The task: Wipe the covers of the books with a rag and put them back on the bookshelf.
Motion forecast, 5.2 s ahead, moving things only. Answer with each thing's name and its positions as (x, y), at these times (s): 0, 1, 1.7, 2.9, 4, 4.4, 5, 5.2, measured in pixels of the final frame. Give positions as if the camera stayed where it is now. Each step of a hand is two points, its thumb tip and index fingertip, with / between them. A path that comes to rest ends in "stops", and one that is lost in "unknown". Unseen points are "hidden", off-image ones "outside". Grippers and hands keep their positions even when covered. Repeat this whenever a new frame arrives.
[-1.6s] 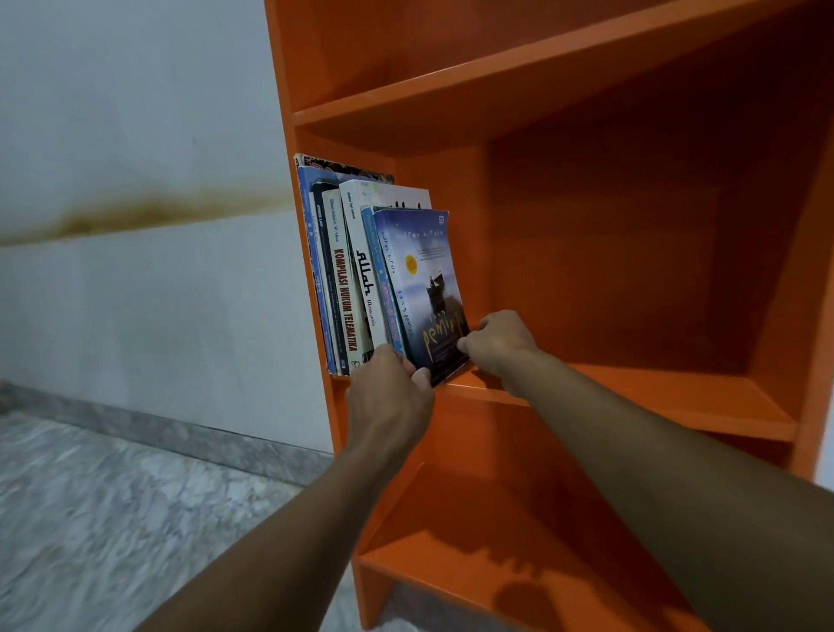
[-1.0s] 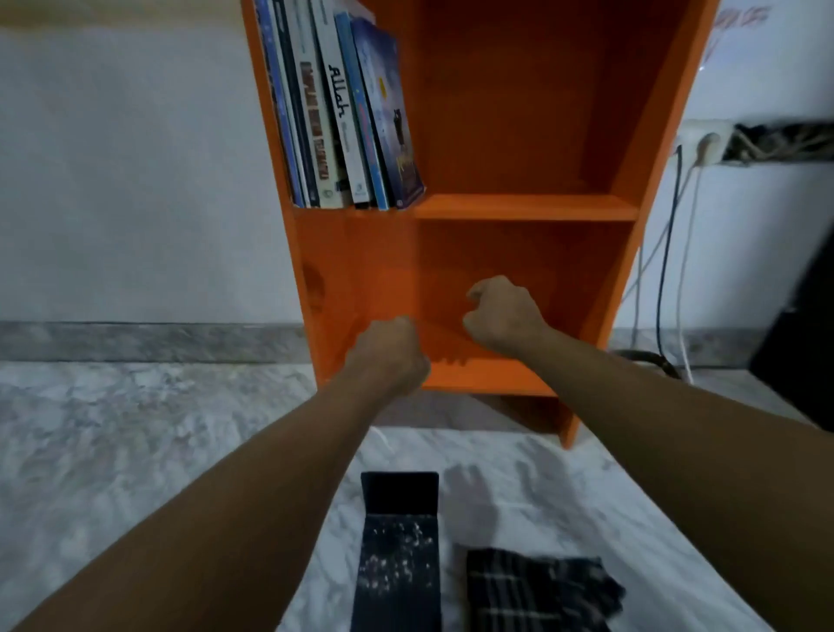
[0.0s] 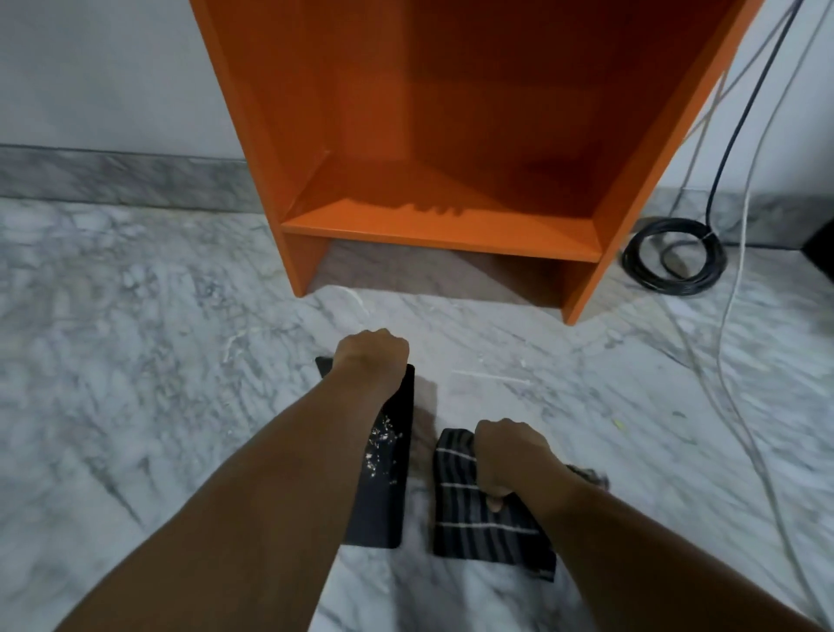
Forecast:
black metal bookend: (382, 456) (542, 352) (486, 396) (521, 355) (647, 269) (594, 352) (554, 303) (575, 356)
black plaid rag: (493, 508) (713, 279) (702, 457) (775, 399) (619, 307) (707, 197) (502, 463) (688, 97)
left hand: (375, 362)/(384, 354) (441, 250)/(435, 272) (399, 288)/(394, 313) (395, 253)/(392, 278) (451, 186)/(428, 194) (458, 199)/(433, 198) (370, 164)/(365, 203) (394, 164)/(395, 212)
right hand: (497, 474)/(492, 452) (578, 278)/(544, 221) (515, 340)/(546, 333) (619, 262)/(661, 224) (538, 326)/(490, 279) (553, 244)/(525, 193) (501, 405)/(476, 393) (531, 217)/(504, 197)

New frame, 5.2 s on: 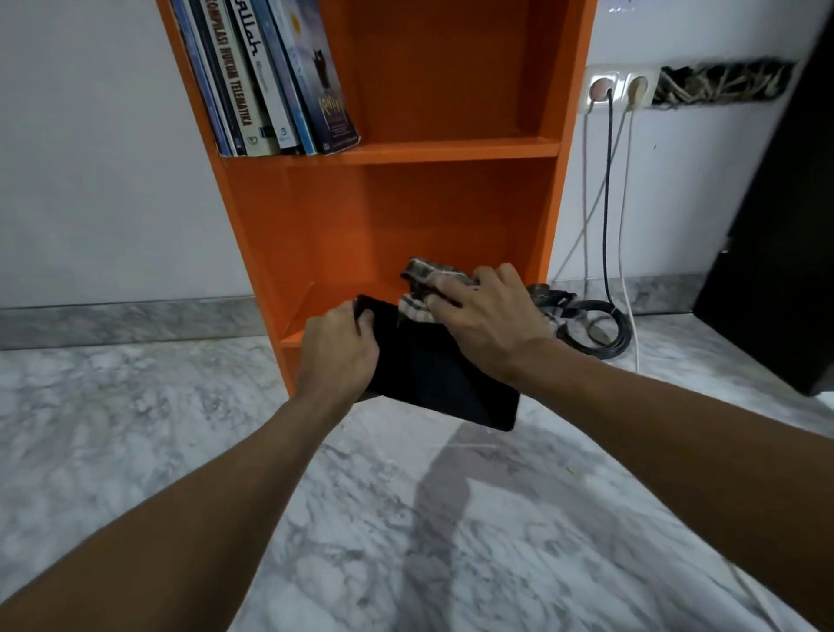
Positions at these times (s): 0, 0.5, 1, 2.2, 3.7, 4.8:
black metal bookend: (433, 369) (421, 323) (419, 323) (404, 308) (426, 347) (417, 337)
black plaid rag: (437, 287) (401, 396) (390, 406) (378, 413) (500, 237) (470, 317)
left hand: (362, 297)/(365, 323) (339, 276)/(351, 302) (325, 283)/(334, 310) (316, 301)/(312, 312) (395, 303)/(386, 324) (393, 286)/(385, 310)
right hand: (446, 317)/(432, 306) (433, 410)/(406, 406) (437, 432)/(406, 415) (424, 441)/(385, 420) (513, 274)/(495, 234) (436, 317)/(452, 311)

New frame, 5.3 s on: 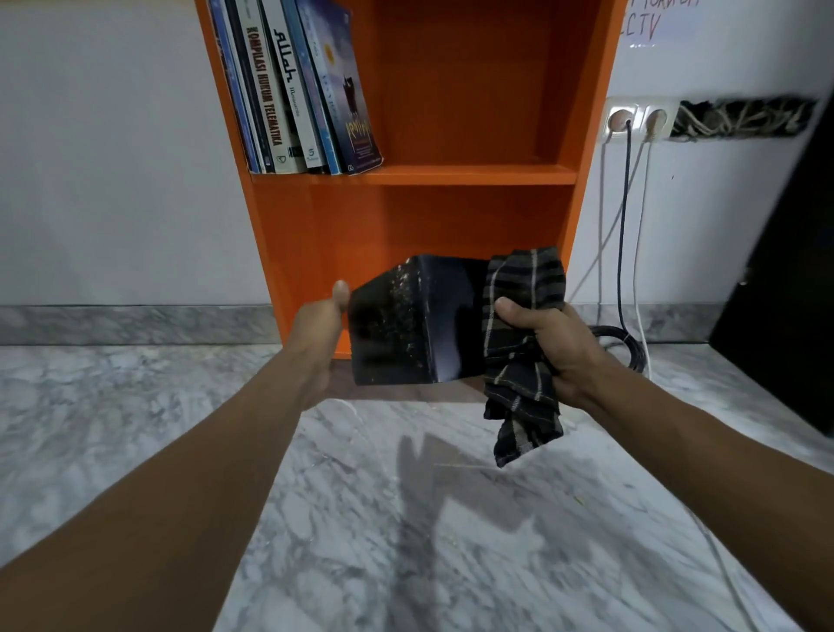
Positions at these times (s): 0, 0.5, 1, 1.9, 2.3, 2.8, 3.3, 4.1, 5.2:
black metal bookend: (420, 322) (408, 327) (411, 334) (428, 323) (429, 291) (417, 317) (421, 307) (410, 411) (366, 85)
black plaid rag: (524, 345) (509, 266) (471, 230) (446, 256) (431, 328) (444, 248) (409, 479) (436, 578) (436, 578)
row of books: (296, 85) (296, 85) (296, 85) (296, 85) (296, 85) (296, 85) (296, 85) (296, 85) (256, 8)
left hand: (344, 278)/(354, 297) (345, 307)/(356, 309) (341, 292)/(357, 308) (394, 287)/(409, 299) (388, 282)/(401, 284) (372, 277)/(386, 287) (360, 275)/(371, 292) (380, 363)/(377, 375) (293, 8)/(287, 26)
right hand: (492, 309)/(488, 304) (495, 257)/(486, 247) (500, 263)/(479, 203) (472, 283)/(457, 236) (459, 339)/(428, 308) (496, 270)/(466, 226) (421, 468)/(396, 456) (420, 521)/(420, 502) (349, 175)/(399, 123)

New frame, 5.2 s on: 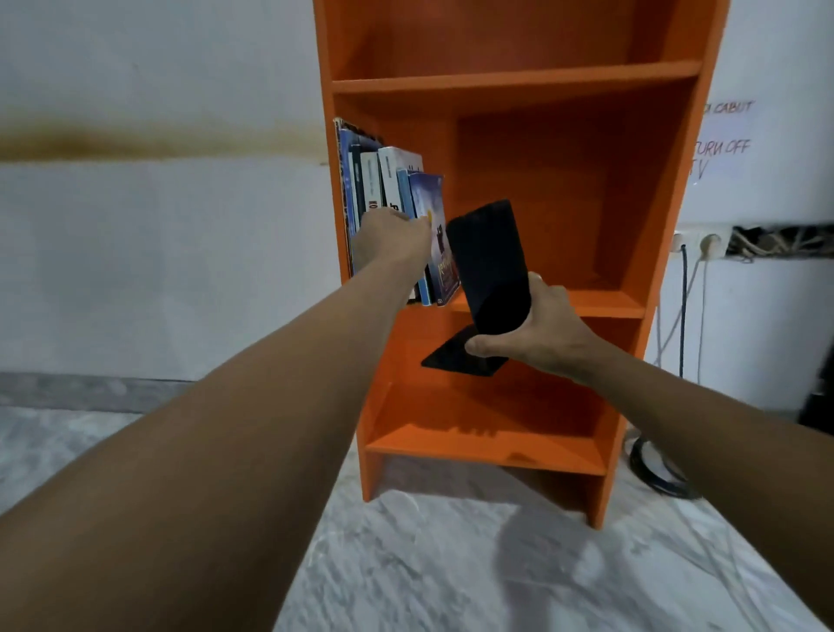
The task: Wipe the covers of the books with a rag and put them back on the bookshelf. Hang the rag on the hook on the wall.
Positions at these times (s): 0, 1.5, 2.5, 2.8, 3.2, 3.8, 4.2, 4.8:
black metal bookend: (486, 287) (464, 252) (414, 250) (410, 247) (417, 240) (421, 264) stops
row of books: (395, 215) (374, 224) (361, 226) (360, 222) (372, 248) stops
left hand: (423, 217)/(416, 225) (434, 223)/(365, 227) (415, 216)/(337, 212) (392, 209)/(334, 220) (390, 247)/(342, 239) (466, 452)/(430, 450) (508, 605)/(488, 588) outside
right hand: (464, 345)/(496, 290) (484, 279)/(475, 249) (411, 282)/(421, 276) (406, 281)/(418, 284) (420, 293)/(422, 286) (560, 493)/(562, 484) outside outside

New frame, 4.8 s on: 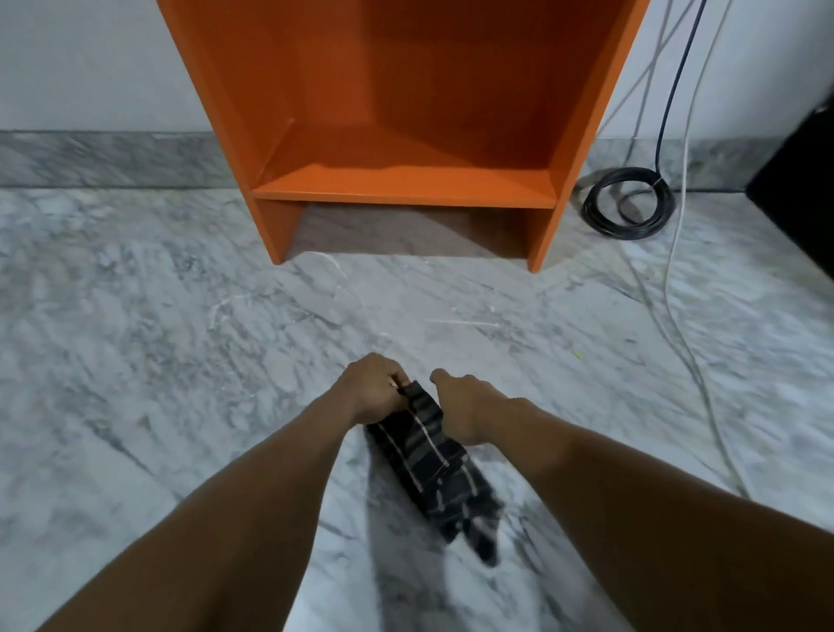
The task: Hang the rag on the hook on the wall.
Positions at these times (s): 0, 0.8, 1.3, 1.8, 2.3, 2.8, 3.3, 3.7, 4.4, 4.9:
black plaid rag: (434, 466) (438, 361) (412, 306) outside hidden hidden hidden hidden hidden hidden
left hand: (405, 402)/(407, 397) (421, 274)/(447, 285) (456, 250)/(425, 223) outside unknown
right hand: (450, 412)/(432, 384) (486, 345)/(461, 282) (495, 228)/(532, 224) unknown

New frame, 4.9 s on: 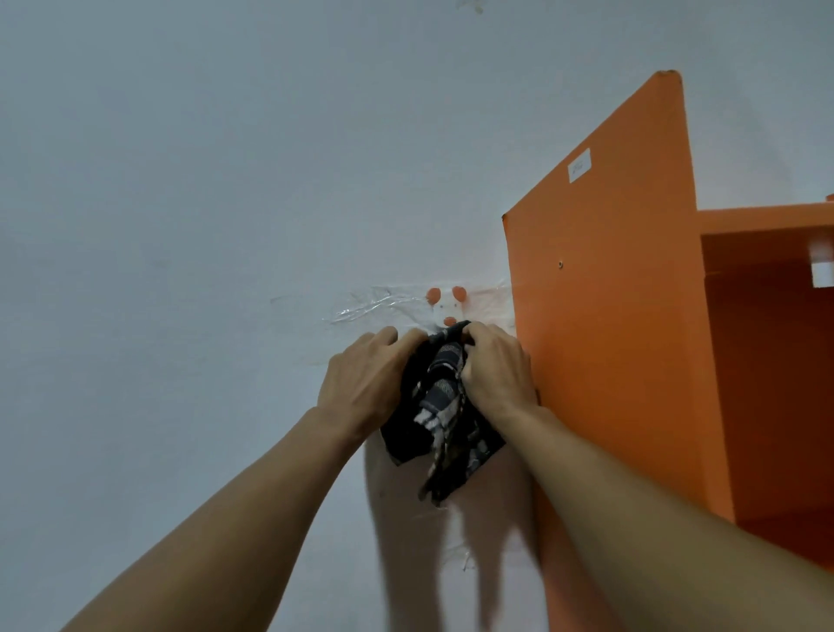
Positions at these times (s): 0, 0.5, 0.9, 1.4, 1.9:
black plaid rag: (439, 404) (460, 404) (454, 404) (450, 409) (454, 415)
left hand: (412, 357)/(426, 326) (412, 417)/(448, 386) (414, 402)/(419, 387) (401, 391)/(403, 393) (399, 403)/(408, 405)
right hand: (475, 349)/(460, 340) (466, 364)/(456, 382) (498, 390)/(476, 353) (481, 341)/(464, 323) (466, 356)/(458, 342)

